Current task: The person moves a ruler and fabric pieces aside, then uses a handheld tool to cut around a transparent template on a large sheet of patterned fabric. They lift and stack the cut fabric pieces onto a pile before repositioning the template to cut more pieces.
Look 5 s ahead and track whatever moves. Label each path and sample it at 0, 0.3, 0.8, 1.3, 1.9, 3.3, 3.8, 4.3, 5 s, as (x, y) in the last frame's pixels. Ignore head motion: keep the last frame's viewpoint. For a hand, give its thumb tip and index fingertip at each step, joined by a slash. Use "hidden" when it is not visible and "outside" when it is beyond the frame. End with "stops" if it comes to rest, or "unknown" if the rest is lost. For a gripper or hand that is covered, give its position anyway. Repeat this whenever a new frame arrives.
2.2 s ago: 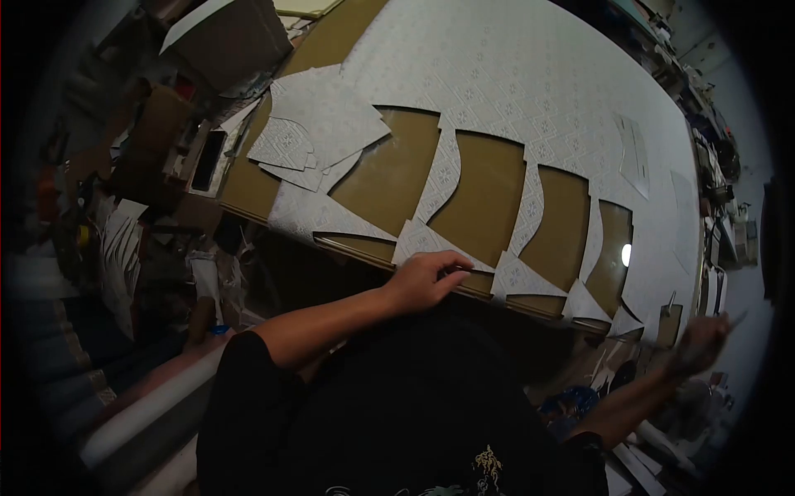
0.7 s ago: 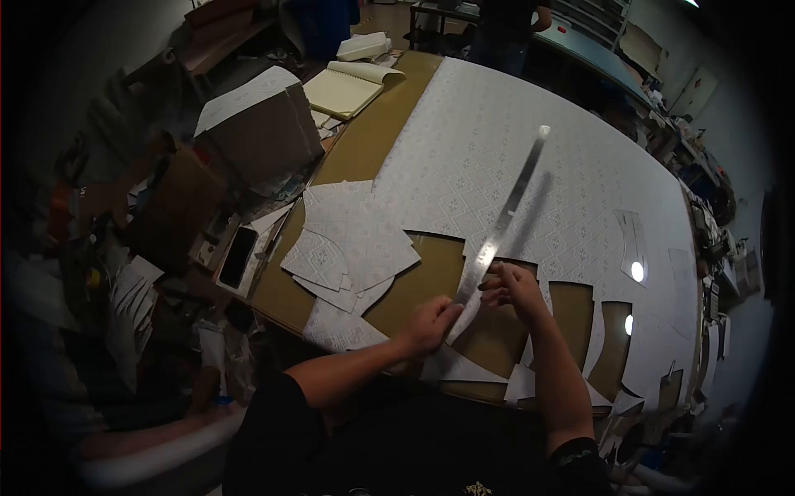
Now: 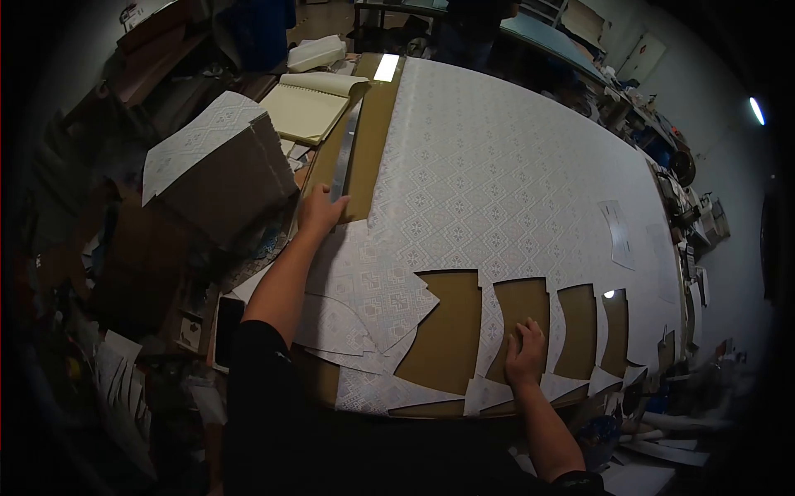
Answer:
long steel ruler: (344, 151) (346, 129) (334, 162) stops
handheld cutting knife: (665, 332) (665, 332) (665, 332) (665, 332) (665, 332) (663, 334) (660, 336) (667, 347) (667, 355)
single cut fabric piece: hidden hidden hidden (638, 333) (638, 333) (638, 333) (625, 339) (635, 335) (632, 352)
left hand: (344, 196)/(327, 196) (335, 183)/(321, 175) (476, 311)/(475, 297) (483, 448)/(476, 436) (543, 462)/(537, 449) (639, 351)/(641, 336) (632, 337)/(620, 335) (645, 340)/(632, 332) (637, 368)/(628, 354)
right hand: (512, 339)/(520, 327) (513, 339)/(522, 326) (512, 338)/(524, 325) (526, 444)/(532, 436) (521, 484)/(513, 488) (665, 344)/(669, 337) (664, 344)/(667, 338) (674, 347)/(675, 344) (673, 354)/(674, 351)

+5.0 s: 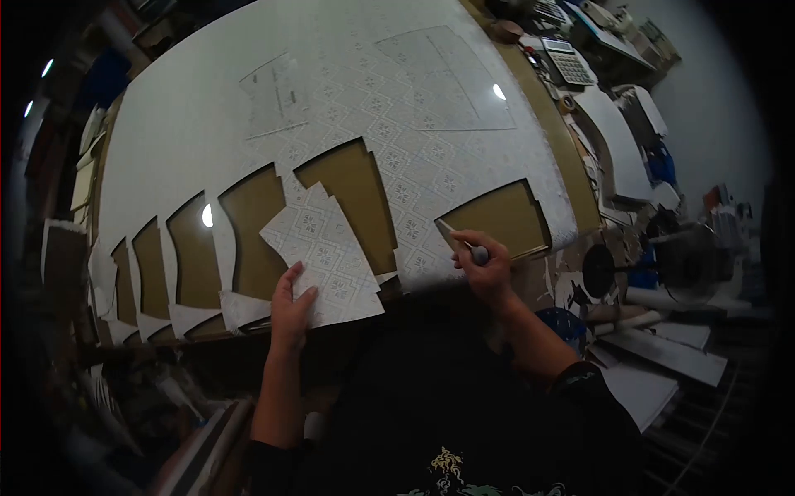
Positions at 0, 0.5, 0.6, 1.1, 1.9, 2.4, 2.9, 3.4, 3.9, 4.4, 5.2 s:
handheld cutting knife: (465, 244) (402, 263) (387, 270) (241, 373) (153, 283) (148, 273) (122, 281) (115, 265) (118, 286) (118, 287) (112, 290)
single cut fabric piece: (323, 257) (335, 310) (341, 324) (243, 391) (145, 392) (92, 279) (101, 276) (106, 275) (106, 277) (109, 279) (109, 290)
stack of cut fabric pieces: (101, 273) (101, 273) (101, 273) (101, 273) (101, 273) (101, 273) (101, 273) (101, 273) (109, 288) (110, 287) (108, 294)
left hand: (315, 290)/(300, 264) (331, 351)/(320, 323) (327, 366)/(313, 334) (247, 415)/(236, 397) (135, 398)/(129, 387) (90, 293)/(89, 290) (98, 295)/(102, 290) (98, 286)/(101, 289) (99, 290)/(95, 284) (105, 292)/(98, 284) (105, 295)/(105, 286)
right hand: (457, 246)/(453, 238) (396, 278)/(387, 270) (382, 290)/(373, 282) (240, 388)/(224, 376) (153, 302)/(144, 291) (145, 289)/(138, 277) (119, 292)/(115, 281) (113, 277)/(109, 268) (119, 298)/(111, 290) (119, 300)/(109, 291) (109, 302)/(106, 292)

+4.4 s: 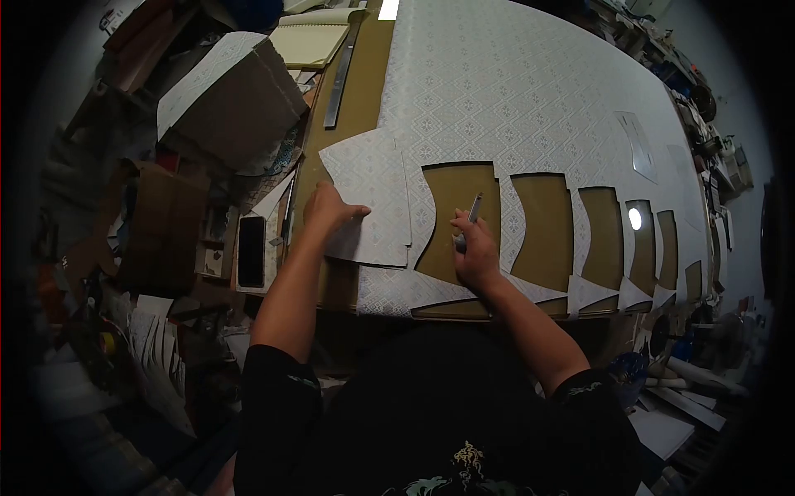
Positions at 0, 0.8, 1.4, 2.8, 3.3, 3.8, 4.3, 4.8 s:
handheld cutting knife: (468, 223) (430, 220) (539, 215) (524, 232) (518, 232) (472, 200) (399, 127) (519, 263)
single cut fabric piece: (369, 196) (376, 213) (459, 213) (441, 221) (439, 230) (400, 244) (164, 46) (198, 73)
stack of cut fabric pieces: (369, 208) (374, 219) (465, 226) (443, 245) (445, 253) (402, 246) (166, 48) (199, 75)
left hand: (363, 213)/(327, 192) (365, 217)/(353, 202) (413, 248)/(421, 227) (392, 261)/(380, 236) (396, 264)/(389, 244) (358, 264)/(352, 249) (142, 82)/(150, 77) (172, 98)/(176, 93)
right hand: (457, 242)/(454, 223) (408, 236)/(416, 217) (499, 233)/(522, 208) (504, 239)/(513, 223) (500, 240)/(507, 225) (448, 221)/(458, 192) (372, 157)/(377, 129) (500, 268)/(512, 251)

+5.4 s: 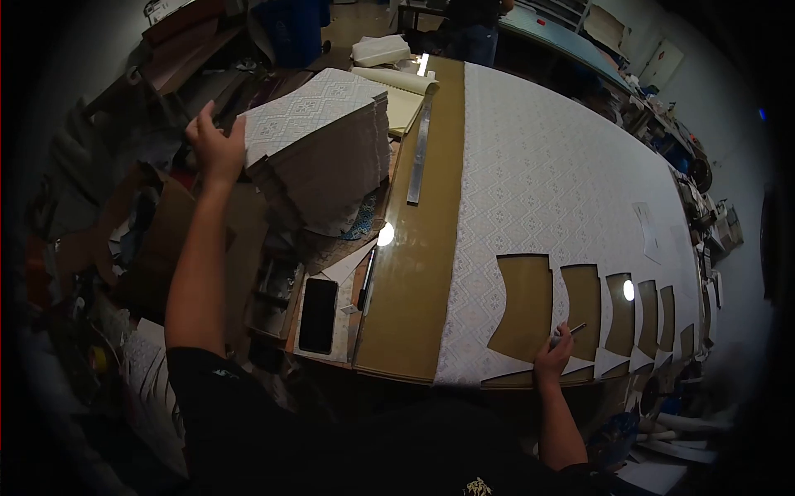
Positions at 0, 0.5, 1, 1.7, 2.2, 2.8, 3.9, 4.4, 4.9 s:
handheld cutting knife: (566, 335) (567, 338) (578, 453) (607, 466) (648, 433) (673, 411) (701, 342) (702, 333) (701, 328)
large patterned fabric sheet: (565, 198) (565, 198) (565, 198) (565, 198) (565, 198) (565, 198) (565, 198) (565, 198) (682, 275)
left hand: (244, 120)/(219, 107) (504, 396)/(510, 380) (556, 467)/(562, 450) (621, 447)/(626, 437) (657, 413)/(658, 408) (674, 403)/(676, 395) (684, 363)/(687, 357) (661, 346)/(659, 340) (641, 331)/(633, 329)
right hand: (550, 340)/(563, 324) (550, 343)/(561, 330) (569, 454)/(573, 451) (604, 462)/(605, 462) (645, 431)/(648, 430) (669, 412)/(670, 410) (699, 344)/(701, 340) (701, 334)/(701, 330) (698, 329)/(699, 326)

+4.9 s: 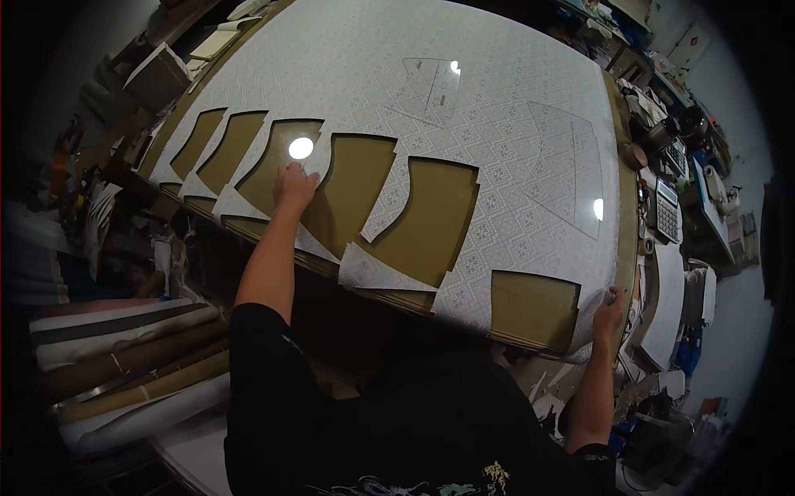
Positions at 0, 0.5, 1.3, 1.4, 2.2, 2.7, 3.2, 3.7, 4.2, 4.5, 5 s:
handheld cutting knife: (614, 295) (614, 299) (619, 310) (619, 310) (624, 303) (624, 261) (625, 246) (627, 222) (626, 261) (626, 262) (632, 290)
large patterned fabric sheet: (429, 105) (442, 118) (438, 135) (439, 131) (443, 123) (436, 135) (441, 133) (434, 136) (441, 138) (442, 141) (463, 134)
left hand: (313, 175)/(297, 167) (308, 164)/(303, 173) (294, 171)/(283, 185) (292, 170)/(282, 184) (381, 219)/(377, 194) (322, 134)/(303, 136) (322, 123)/(303, 136) (323, 123)/(307, 137) (320, 126)/(304, 138) (318, 128)/(300, 141) (350, 118)/(338, 108)
right hand: (606, 295)/(611, 289) (607, 297)/(609, 294) (609, 308)/(614, 304) (609, 306)/(614, 303) (610, 303)/(616, 296) (610, 257)/(618, 253) (611, 241)/(620, 239) (613, 222)/(618, 217) (610, 265)/(617, 255) (612, 268)/(620, 257) (624, 292)/(631, 282)

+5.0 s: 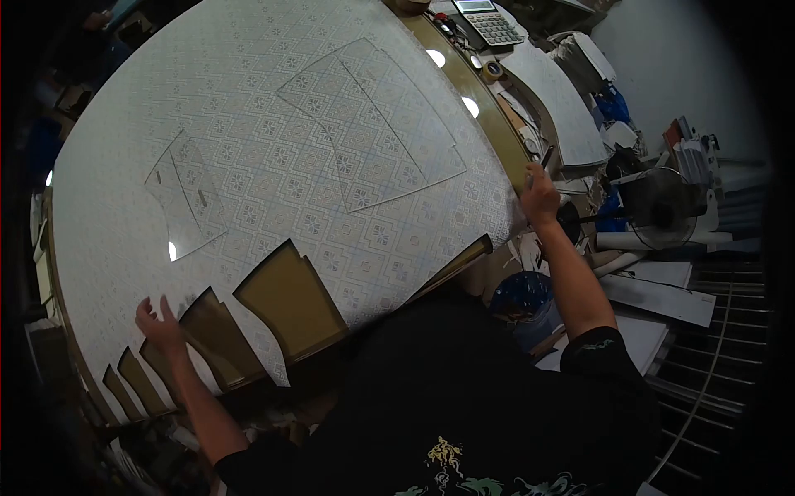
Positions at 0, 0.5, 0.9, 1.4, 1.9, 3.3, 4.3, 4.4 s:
handheld cutting knife: (533, 171) (454, 157) (463, 188) (486, 184) stops
large transparent template: (370, 129) (377, 137) (385, 160) stops
left hand: (161, 297)/(148, 299) (397, 230)/(381, 198) (384, 191)/(365, 155) (379, 190)/(358, 155) (380, 187)/(357, 150) stops
right hand: (525, 177)/(526, 165) (447, 203)/(447, 178) (463, 232)/(462, 209) (468, 227)/(474, 201) stops

